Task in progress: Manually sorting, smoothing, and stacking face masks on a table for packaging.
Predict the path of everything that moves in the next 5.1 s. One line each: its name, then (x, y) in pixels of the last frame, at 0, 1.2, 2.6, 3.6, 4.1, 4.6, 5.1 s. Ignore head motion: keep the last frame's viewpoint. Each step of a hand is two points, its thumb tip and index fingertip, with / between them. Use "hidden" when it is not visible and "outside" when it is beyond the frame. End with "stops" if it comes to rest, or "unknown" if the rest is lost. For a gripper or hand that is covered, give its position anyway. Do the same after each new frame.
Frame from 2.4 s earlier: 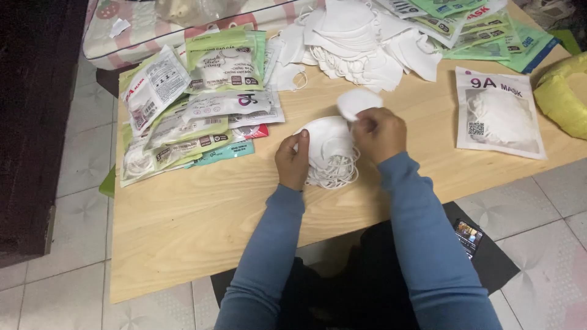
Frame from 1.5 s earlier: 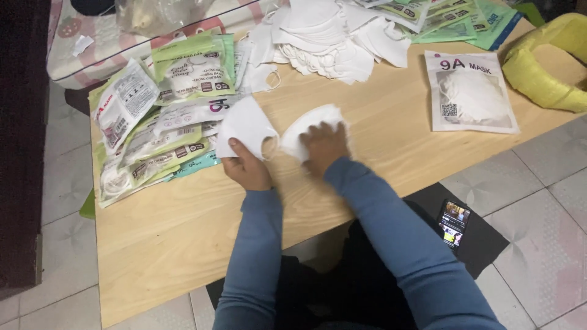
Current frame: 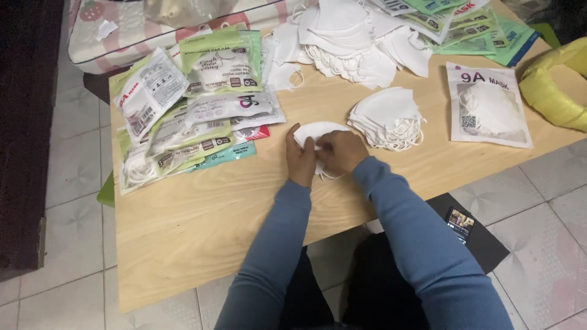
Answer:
left hand: (308, 138)/(294, 124) (302, 142)/(291, 123) (304, 142)/(307, 132) (303, 143)/(295, 126) (303, 127)/(302, 130) (304, 144)/(298, 127) (304, 136)/(302, 129)
right hand: (320, 152)/(317, 144) (376, 129)/(377, 118) (383, 125)/(383, 120) (386, 127)/(384, 122) (329, 144)/(324, 143) (383, 130)/(383, 119) (363, 118)/(364, 115)

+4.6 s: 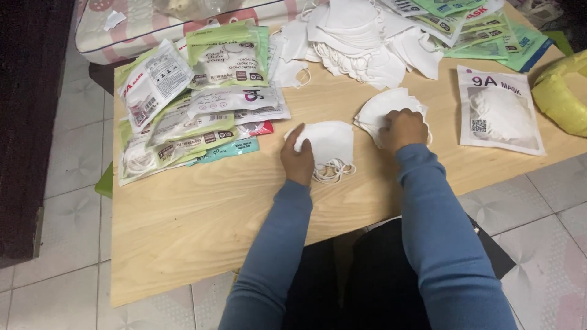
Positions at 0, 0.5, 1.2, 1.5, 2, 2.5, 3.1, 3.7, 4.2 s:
left hand: (307, 142)/(302, 125) (307, 134)/(306, 127) (306, 138)/(305, 126) (306, 130)/(304, 125) (306, 137)/(294, 120) (307, 138)/(308, 128) (307, 136)/(307, 129) (303, 133)/(306, 126) (304, 137)/(289, 120)
right hand: (387, 131)/(388, 120) (368, 118)/(369, 115) (384, 126)/(383, 123) (363, 118)/(361, 113) (378, 126)/(377, 118) (381, 115)/(380, 113) (386, 132)/(391, 122) (342, 127)/(343, 122) (377, 127)/(372, 119)

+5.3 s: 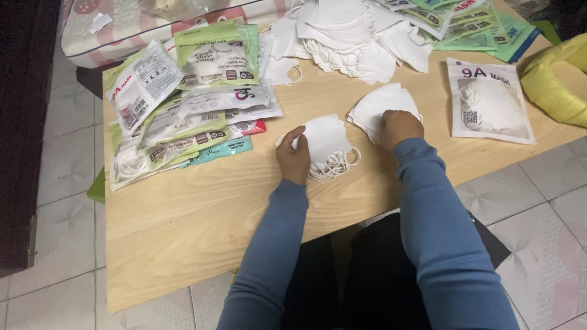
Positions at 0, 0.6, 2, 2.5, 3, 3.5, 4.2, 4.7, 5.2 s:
stack of white face masks: (324, 143) (318, 144) (325, 140) (320, 146) (314, 141) (321, 140) (305, 137) (319, 144) (322, 143)
left hand: (302, 138)/(304, 128) (308, 134)/(302, 133) (302, 141)/(303, 129) (296, 121)/(314, 128) (288, 136)/(288, 136) (295, 133)/(290, 127) (279, 133)/(289, 134) (296, 137)/(284, 116) (298, 143)/(300, 133)
right hand: (386, 132)/(386, 125) (324, 150)/(319, 146) (380, 123)/(383, 119) (311, 133)/(308, 128) (356, 131)/(361, 121) (365, 128)/(365, 124) (306, 143)/(308, 140) (369, 131)/(371, 125) (372, 122)/(373, 119)

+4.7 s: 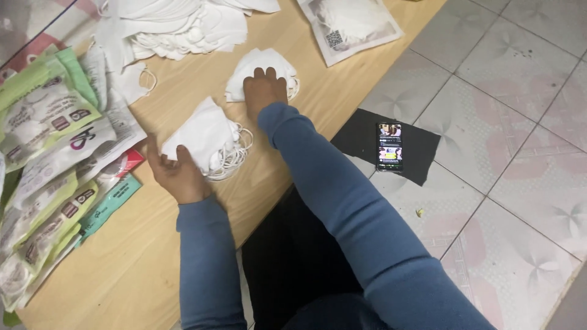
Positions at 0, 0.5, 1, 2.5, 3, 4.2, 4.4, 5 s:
left hand: (178, 145)/(149, 133) (185, 150)/(180, 139) (170, 145)/(178, 149) (187, 141)/(189, 139) (173, 143)/(167, 134) (192, 146)/(177, 132) (192, 144)/(180, 132) (182, 135)/(186, 134)
right hand: (252, 98)/(252, 90) (248, 88)/(249, 84) (186, 157)/(182, 149) (220, 104)/(218, 103) (261, 89)/(262, 86) (267, 91)/(264, 85) (266, 85)/(264, 81) (200, 146)/(197, 142)

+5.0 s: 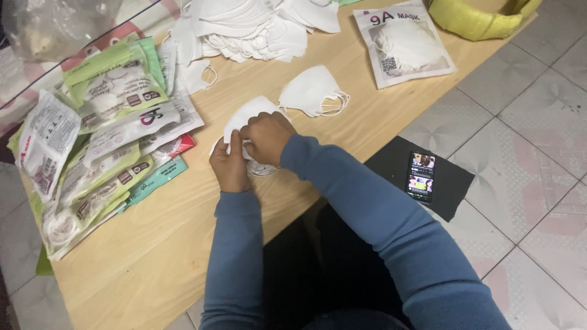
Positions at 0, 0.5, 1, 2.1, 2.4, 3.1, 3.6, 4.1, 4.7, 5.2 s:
stack of white face masks: (252, 128) (264, 129) (256, 129) (259, 131) (261, 131) (259, 130) (263, 130) (256, 132) (267, 135) (310, 92)
small bunch of white face masks: hidden hidden hidden hidden hidden hidden hidden hidden (183, 121) (241, 123)
white folded face mask: hidden hidden hidden hidden hidden (314, 92) (311, 89) (262, 82) hidden hidden
left hand: (233, 131)/(236, 130) (232, 134)/(228, 130) (226, 141)/(221, 133) (228, 137)/(220, 129) (230, 139)/(216, 130) (222, 131)/(235, 136) (230, 133)/(229, 129) (230, 133)/(228, 128) (166, 141)/(173, 135) (215, 130)/(219, 122)
right hand: (248, 144)/(245, 140) (300, 108)/(297, 101) (271, 94)/(267, 91) (306, 106)/(304, 100) (306, 106)/(303, 102) (247, 139)/(245, 133) (305, 107)/(304, 99) (271, 98)/(267, 88) (240, 157)/(232, 128) (301, 105)/(292, 92)

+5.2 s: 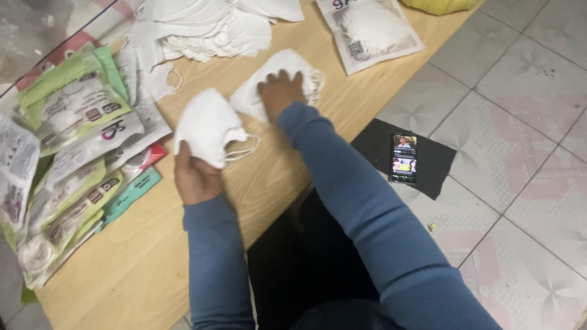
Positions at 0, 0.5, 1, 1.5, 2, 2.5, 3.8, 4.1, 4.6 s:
small bunch of white face masks: (209, 126) (224, 130) (228, 133) (215, 129) (229, 139) (220, 146) (223, 141) (228, 140) (231, 147)
white folded face mask: hidden hidden hidden hidden hidden hidden (276, 106) (270, 109) (214, 110)
left hand: (181, 136)/(186, 128) (204, 143)/(205, 138) (207, 142)/(209, 134) (192, 142)/(205, 139) (206, 140)/(202, 136) (193, 136)/(199, 132) (197, 140)/(208, 140) (204, 140)/(202, 134) (201, 140)/(198, 132)
right hand: (272, 100)/(261, 87) (282, 90)/(280, 77) (289, 88)/(283, 80) (221, 130)/(219, 127) (270, 105)/(270, 100) (232, 129)/(224, 124) (217, 144)/(219, 141) (257, 96)/(260, 77) (224, 95)/(220, 86)

